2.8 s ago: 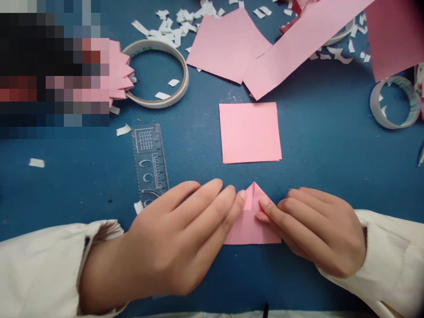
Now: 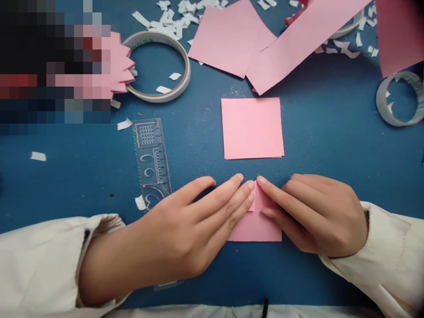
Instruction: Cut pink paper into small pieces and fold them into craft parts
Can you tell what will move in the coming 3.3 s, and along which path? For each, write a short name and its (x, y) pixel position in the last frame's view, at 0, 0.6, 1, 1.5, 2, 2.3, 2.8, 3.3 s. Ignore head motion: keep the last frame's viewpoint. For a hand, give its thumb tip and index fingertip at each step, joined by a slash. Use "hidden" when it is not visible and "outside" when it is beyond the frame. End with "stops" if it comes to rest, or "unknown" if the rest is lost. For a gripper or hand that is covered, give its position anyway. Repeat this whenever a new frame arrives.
left hand: (230, 228)/(253, 205) (230, 226)/(254, 203) (232, 226)/(255, 202) (231, 224)/(257, 201) (235, 229)/(258, 199) (230, 225)/(255, 195) (237, 222)/(257, 186) (233, 226)/(253, 199)
right hand: (268, 206)/(259, 182) (266, 208)/(263, 187) (267, 208)/(261, 188) (277, 219)/(263, 198) (279, 223)/(261, 200) (279, 219)/(262, 200) (267, 211)/(261, 198) (264, 211)/(260, 192)

